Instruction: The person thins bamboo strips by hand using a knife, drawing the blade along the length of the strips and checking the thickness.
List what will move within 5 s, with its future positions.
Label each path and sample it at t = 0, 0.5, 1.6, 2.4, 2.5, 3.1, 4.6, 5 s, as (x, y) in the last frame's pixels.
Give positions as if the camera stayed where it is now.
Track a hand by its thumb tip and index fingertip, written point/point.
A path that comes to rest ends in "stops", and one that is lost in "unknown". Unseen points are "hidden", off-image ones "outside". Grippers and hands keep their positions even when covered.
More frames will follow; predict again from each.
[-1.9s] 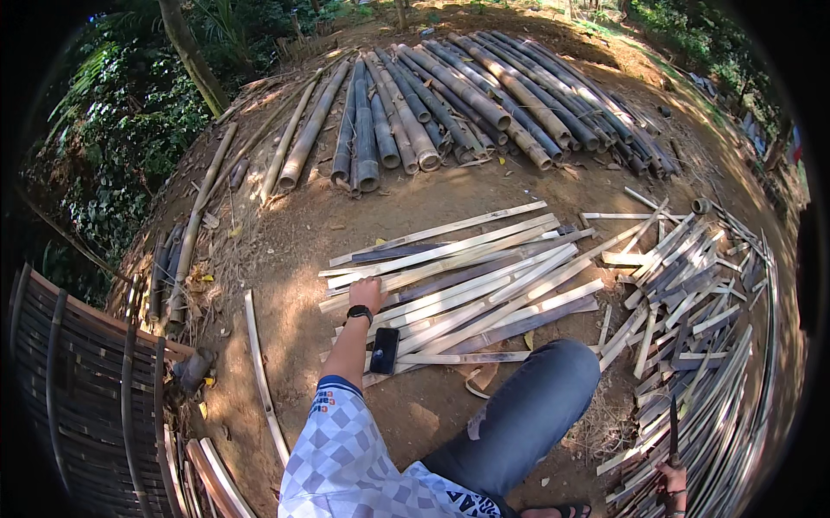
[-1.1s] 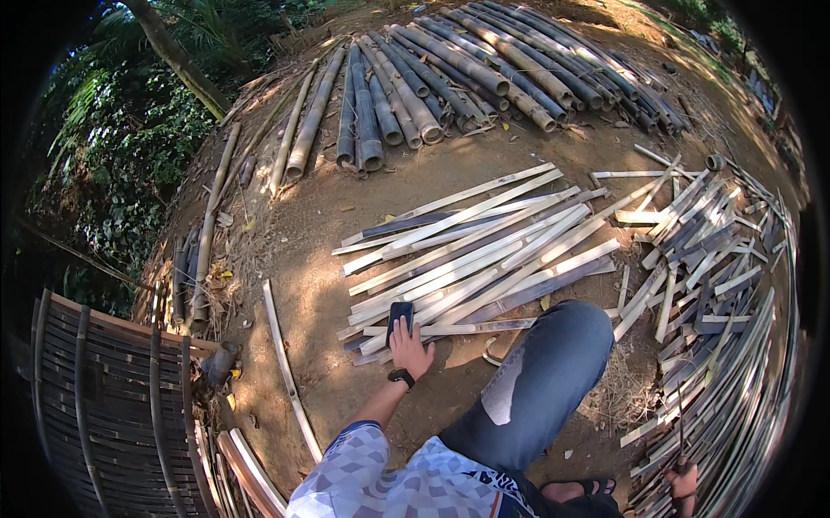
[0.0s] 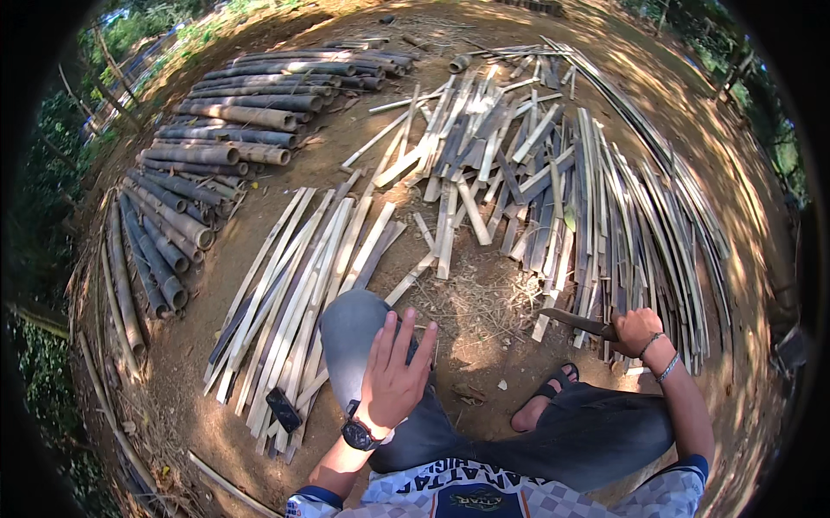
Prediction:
long knife with wooden handle: (584, 324) (576, 378) (600, 351) (577, 350) (575, 350) (575, 350) (559, 227) (581, 222)
pale flat bamboo strip: (473, 212) (473, 212) (469, 198) (457, 253) (454, 255) (428, 300) (605, 181) (630, 194)
left hand: (425, 362)/(431, 328) (531, 318)/(514, 302) (466, 225)/(457, 206) (460, 306)/(455, 304) (457, 311)/(453, 311) (385, 438)/(384, 424) (550, 306)/(543, 287) (548, 318)/(537, 300)
right hand: (613, 345)/(625, 330) (605, 393)/(608, 386) (623, 394)/(633, 372) (610, 368)/(613, 361) (608, 368)/(611, 359) (601, 372)/(610, 354) (599, 288)/(618, 293) (609, 290)/(623, 294)

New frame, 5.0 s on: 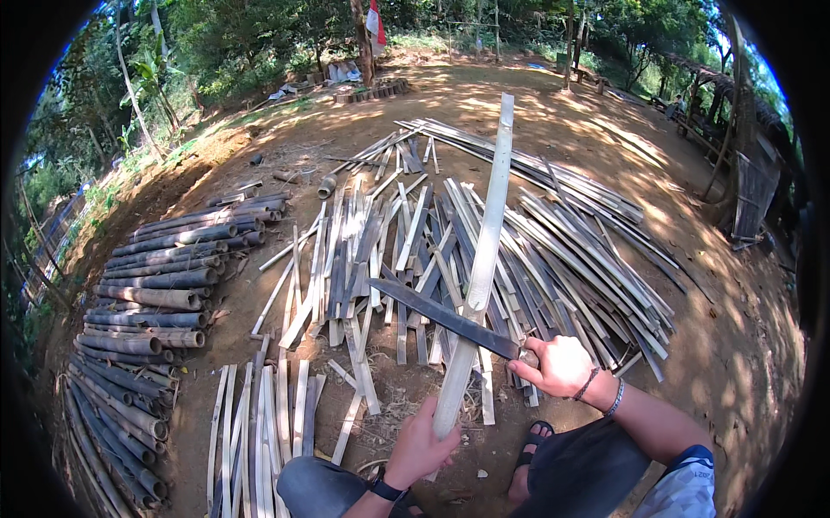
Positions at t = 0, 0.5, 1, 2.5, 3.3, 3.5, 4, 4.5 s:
long knife with wooden handle: (454, 322) (452, 314) (431, 350) (488, 300) (461, 325) (440, 363) (447, 333) (475, 299)
pale flat bamboo strip: (481, 278) (483, 266) (467, 272) (487, 286) (484, 279) (476, 278) (470, 270) (483, 256)
left hand: (460, 426)/(445, 414) (458, 427)/(438, 416) (453, 422)/(434, 413) (462, 429)/(444, 422) (457, 428)/(440, 419) (455, 427)/(439, 417) (440, 428)/(426, 398) (451, 425)/(440, 400)
right hand: (509, 370)/(531, 359) (515, 368)/(541, 352) (499, 389)/(527, 374) (522, 354)/(544, 356) (518, 372)/(545, 355) (513, 379)/(540, 363) (503, 377)/(531, 365) (518, 355)/(542, 353)

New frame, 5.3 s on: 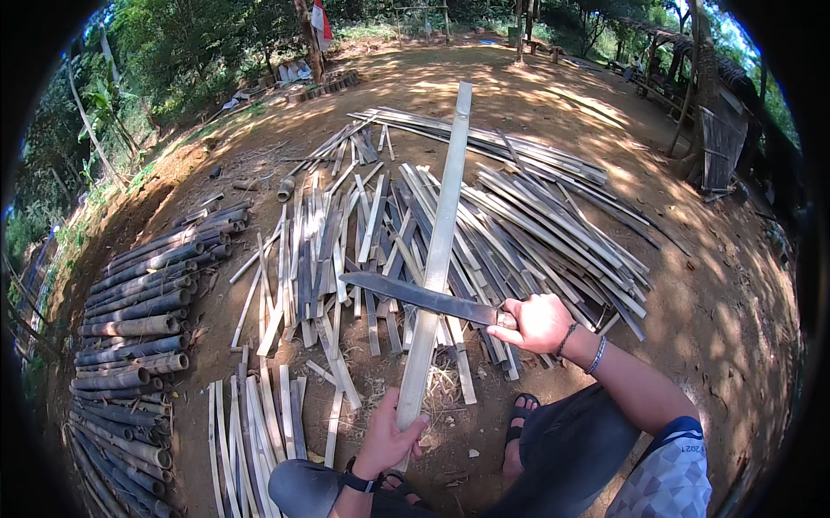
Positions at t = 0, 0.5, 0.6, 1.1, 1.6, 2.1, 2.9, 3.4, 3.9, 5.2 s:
long knife with wooden handle: (428, 299) (449, 270) (446, 273) (459, 269) (441, 307) (396, 359) (425, 325) (415, 321) (411, 317) (423, 325)
pale flat bamboo strip: (437, 265) (374, 284) (385, 307) (410, 333) (447, 346) (459, 337) (456, 314) (465, 304) stops
left hand: (426, 418)/(414, 404) (342, 416)/(339, 404) (351, 418)/(348, 406) (378, 430)/(361, 410) (445, 440)/(432, 418) (425, 394)/(468, 388) outside outside outside outside
right hand: (492, 327)/(520, 322) (499, 312)/(518, 322) (497, 314)/(517, 324) (508, 311)/(525, 323) (489, 358)/(508, 344) (464, 411)/(484, 378) (479, 380)/(480, 359) (486, 376)/(488, 360) (489, 374)/(489, 358) (492, 374)/(496, 357)

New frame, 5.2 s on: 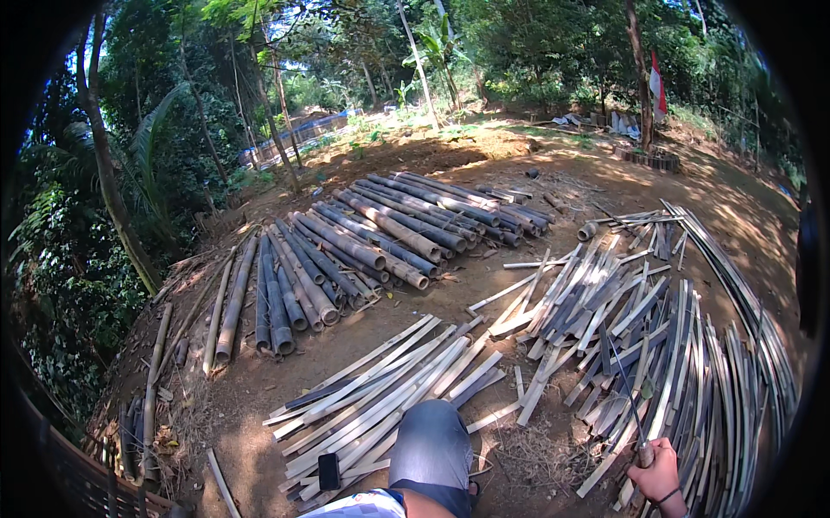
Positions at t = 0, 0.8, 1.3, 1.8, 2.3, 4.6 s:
left hand: outside outside outside outside outside (621, 261)/(612, 265)
right hand: (632, 472)/(644, 464) (632, 470)/(644, 461) (629, 459)/(647, 444) (633, 456)/(653, 441) (638, 468)/(647, 459) (690, 414)/(683, 423)

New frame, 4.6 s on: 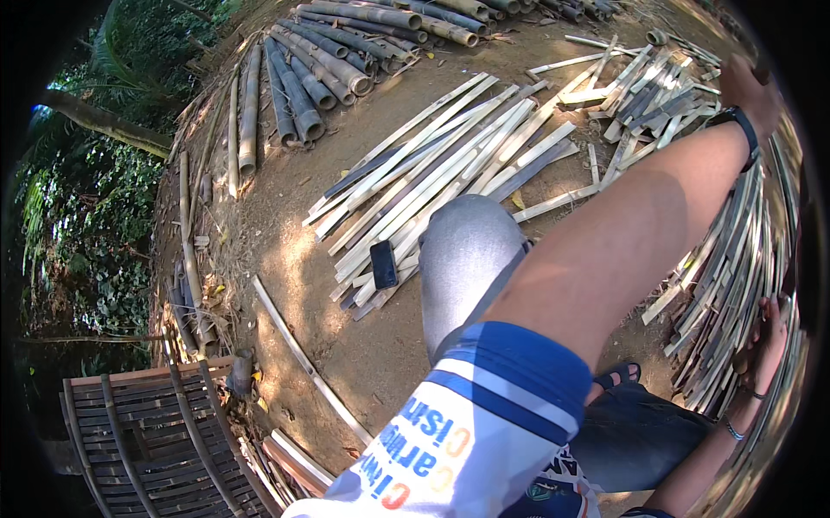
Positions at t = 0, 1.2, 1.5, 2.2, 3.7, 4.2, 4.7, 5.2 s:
long knife with wooden handle: hidden (569, 184) (618, 230) (624, 232) (608, 234) (595, 233) (619, 250) (610, 244)
pale flat bamboo strip: hidden (625, 155) (676, 177) (662, 170) (687, 186) (692, 187) (695, 193) (696, 184)
right hand: (775, 300)/(764, 303) (593, 293)/(587, 283) (609, 289)/(597, 296) (609, 283)/(593, 294) (602, 283)/(592, 299) (602, 286)/(592, 303) (611, 283)/(597, 305) (615, 278)/(602, 301)

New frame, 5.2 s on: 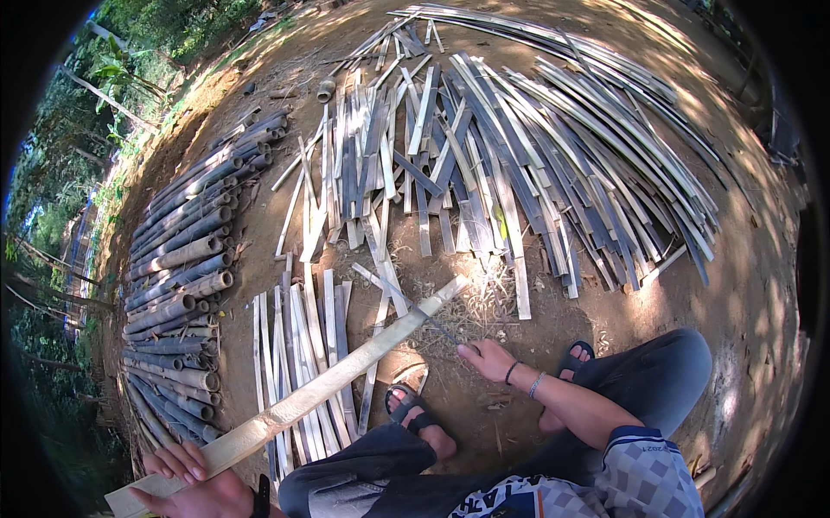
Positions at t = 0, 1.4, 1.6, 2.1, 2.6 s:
long knife with wooden handle: (434, 324) (496, 298) (499, 305) (508, 306) (484, 333)
pale flat bamboo strip: (315, 390) (260, 367) (300, 355) (348, 336) (348, 336)
left hand: (135, 485)/(168, 475) (139, 405)/(156, 378) (187, 387)/(204, 379) (318, 457)/(311, 472) (363, 481)/(356, 493)
right hand: (462, 345)/(479, 361) (503, 337)/(513, 329) (513, 346)/(524, 334) (536, 348)/(539, 327) (506, 348)/(505, 320)

